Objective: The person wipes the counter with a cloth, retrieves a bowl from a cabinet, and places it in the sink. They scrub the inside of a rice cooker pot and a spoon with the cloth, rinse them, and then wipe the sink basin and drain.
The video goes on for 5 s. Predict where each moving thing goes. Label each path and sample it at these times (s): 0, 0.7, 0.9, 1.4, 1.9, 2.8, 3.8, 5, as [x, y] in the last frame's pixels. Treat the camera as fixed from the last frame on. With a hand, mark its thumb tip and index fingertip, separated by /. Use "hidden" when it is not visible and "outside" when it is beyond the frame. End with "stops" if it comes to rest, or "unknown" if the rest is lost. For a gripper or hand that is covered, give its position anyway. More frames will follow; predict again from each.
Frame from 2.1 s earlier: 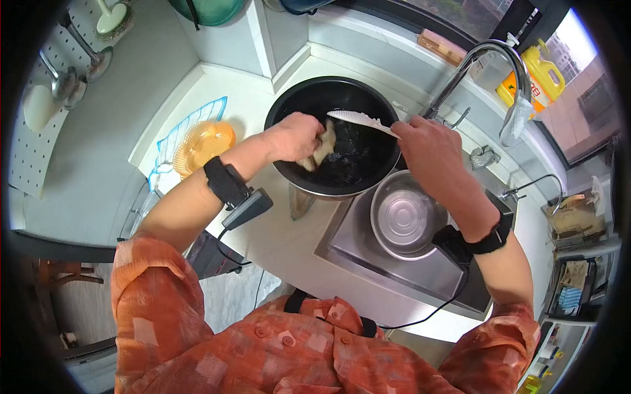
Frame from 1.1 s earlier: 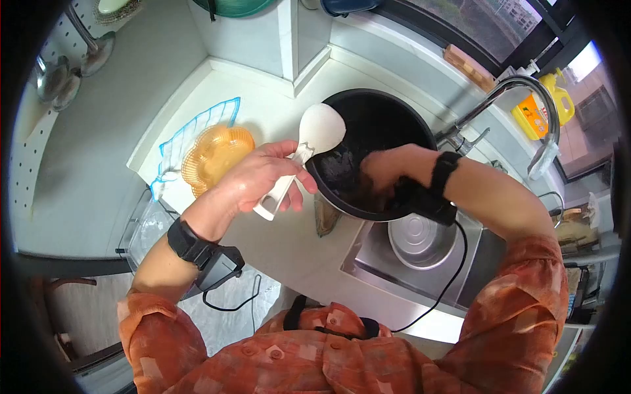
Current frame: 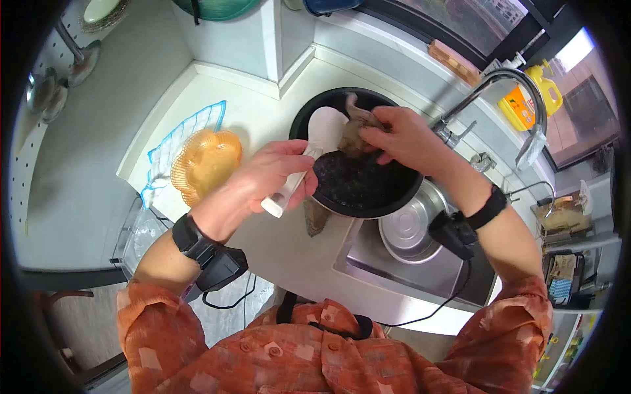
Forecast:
white rice paddle: [314, 151] [326, 164] [334, 164] [438, 248] [403, 226] [406, 231] [414, 228] [413, 228]
brown dishcloth: [359, 130] [385, 135] [407, 132] [459, 213] [411, 222] [405, 230] [411, 222] [413, 224]
left hand: [311, 162]/[319, 163] [299, 189]/[316, 159] [303, 196]/[322, 157] [419, 268]/[431, 242] [394, 235]/[393, 231] [398, 239]/[398, 233] [404, 237]/[403, 233] [408, 234]/[408, 237]
right hand: [362, 134]/[364, 135] [393, 128]/[393, 134] [429, 129]/[419, 134] [471, 213]/[464, 211] [414, 233]/[408, 226] [403, 227]/[401, 224] [414, 216]/[415, 213] [419, 214]/[417, 216]

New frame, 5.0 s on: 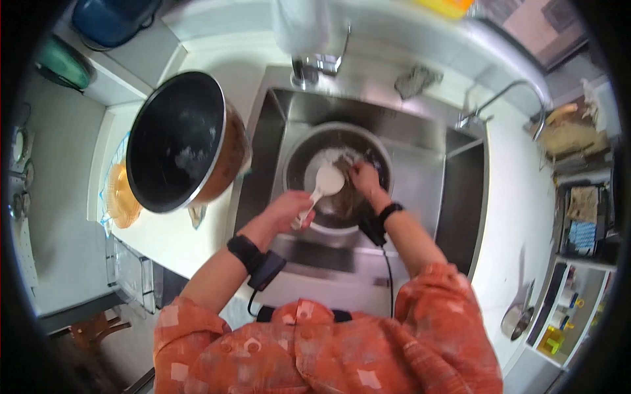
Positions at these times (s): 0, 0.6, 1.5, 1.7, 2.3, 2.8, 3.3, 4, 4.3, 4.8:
white rice paddle: [319, 192] [330, 194] [325, 193] [315, 186] [299, 195] [165, 243] hidden hidden hidden hidden
brown dishcloth: [346, 182] [349, 188] [349, 194] [350, 188] [328, 195] [353, 209] [352, 195] [356, 208] [357, 207] [302, 171]
left hand: [312, 202]/[316, 205] [317, 210]/[325, 212] [305, 214]/[308, 197] [299, 204]/[296, 178] [310, 207]/[310, 197] [159, 259]/[162, 251] unknown
right hand: [349, 168]/[351, 171] [344, 165]/[340, 167] [348, 166]/[348, 165] [349, 162]/[347, 163] [325, 187]/[324, 180] [338, 196]/[345, 197] [343, 204]/[343, 192] [348, 193]/[357, 194] [358, 189]/[361, 188] [314, 147]/[314, 139]

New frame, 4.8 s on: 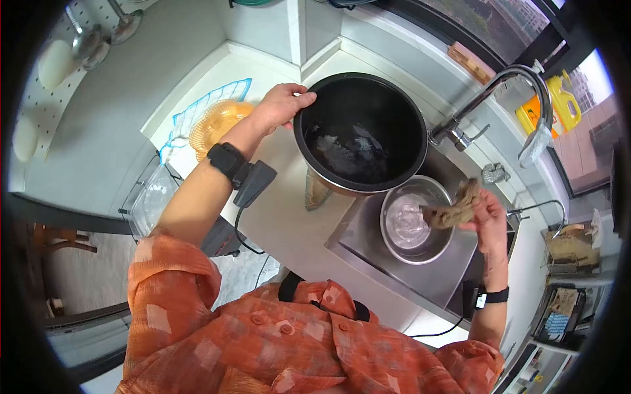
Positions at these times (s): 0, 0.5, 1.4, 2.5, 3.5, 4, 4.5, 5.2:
brown dishcloth: [455, 208] [415, 131] [352, 123] [347, 125] [348, 117] [361, 171] [370, 164] [359, 133]
rice cooker pot with black interior: [361, 134] [368, 146] [370, 157] [369, 155] [370, 152] [375, 156] [373, 158] [370, 158]
left hand: [312, 98]/[306, 97] [320, 124]/[329, 96] [323, 135]/[338, 100] [318, 135]/[334, 100] [322, 132]/[333, 98] [322, 132]/[334, 101] stops
right hand: [474, 198]/[469, 192] [439, 126]/[434, 106] [340, 147]/[335, 139] [350, 121]/[352, 121] [351, 146]/[337, 132] [372, 183]/[364, 180] [373, 155]/[376, 152] [321, 158]/[315, 151]

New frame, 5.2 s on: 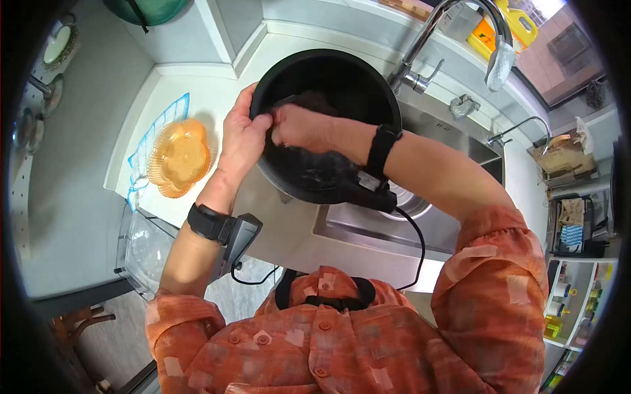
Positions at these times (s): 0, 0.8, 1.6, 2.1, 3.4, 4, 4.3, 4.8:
brown dishcloth: [307, 104] [300, 88] [308, 138] [339, 118] [296, 139] [287, 130] [313, 101] [342, 159]
left hand: [266, 116]/[269, 85] [266, 111]/[267, 78] [271, 109]/[272, 75] [270, 110]/[267, 77] [269, 112]/[272, 78] [264, 86]/[268, 78] [272, 98]/[273, 77] [265, 105]/[266, 81]
right hand: [276, 143]/[268, 138] [283, 127]/[278, 125] [317, 151]/[305, 147] [342, 134]/[335, 130] [308, 175]/[308, 177] [272, 113]/[274, 114] [319, 85]/[316, 84] [352, 155]/[352, 154]

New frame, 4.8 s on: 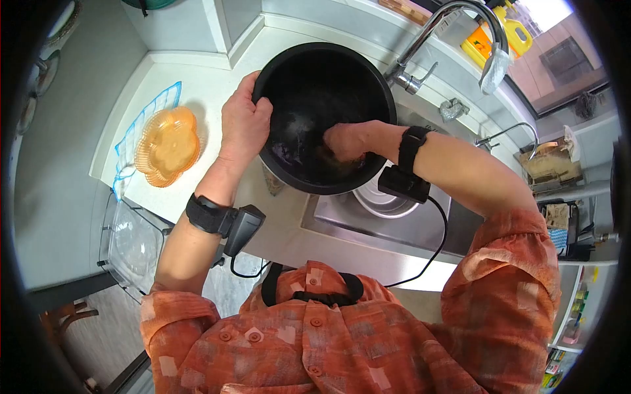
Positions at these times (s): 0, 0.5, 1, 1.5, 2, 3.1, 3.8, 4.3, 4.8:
brown dishcloth: [333, 158] [282, 86] [334, 167] [361, 132] [356, 136] [308, 143] [330, 71] [331, 92] [332, 86]
rice cooker pot with black interior: [323, 118] [325, 118] [329, 118] [330, 118] [328, 115] [327, 116] [304, 107] stops
left hand: [262, 99]/[264, 75] [270, 82]/[271, 73] [274, 77]/[276, 70] [274, 77]/[271, 68] [272, 79]/[269, 67] [270, 80]/[266, 70] [302, 92]/[299, 62] [318, 91]/[329, 71] [316, 96]/[324, 89]
right hand: [344, 154]/[343, 153] [279, 97]/[278, 93] [337, 173]/[331, 174] [366, 140]/[367, 140] [364, 135]/[364, 132] [315, 155]/[307, 154] [361, 48]/[346, 48] [336, 97]/[337, 79] [348, 98]/[353, 65]

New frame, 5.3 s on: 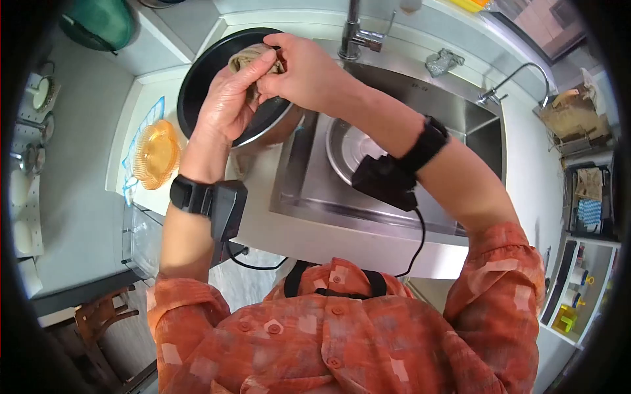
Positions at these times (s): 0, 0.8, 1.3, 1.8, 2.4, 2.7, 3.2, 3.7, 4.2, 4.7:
brown dishcloth: [253, 63] [431, 193] [410, 184] [340, 124] [340, 124] [382, 119] [505, 152] [530, 161] [473, 121] [177, 142]
stainless steel basin: [371, 150] [371, 150] [371, 150] [380, 143] [390, 151] [433, 158] [514, 199] [524, 206] [524, 203] [530, 208]
left hand: [270, 55]/[276, 53] [435, 214]/[441, 205] [413, 199]/[414, 196] [341, 131]/[336, 120] [340, 131]/[340, 126] [382, 133]/[387, 125] [501, 167]/[505, 160] [525, 176]/[528, 171] [486, 139]/[475, 121] [165, 105]/[181, 107]
right hand: [266, 82]/[271, 50] [434, 199]/[437, 186] [415, 199]/[416, 198] [420, 164]/[420, 160] [435, 172]/[435, 173] [480, 186]/[477, 192] [540, 231]/[537, 229] [541, 240]/[540, 236] [544, 239]/[540, 237] [548, 257]/[550, 255]

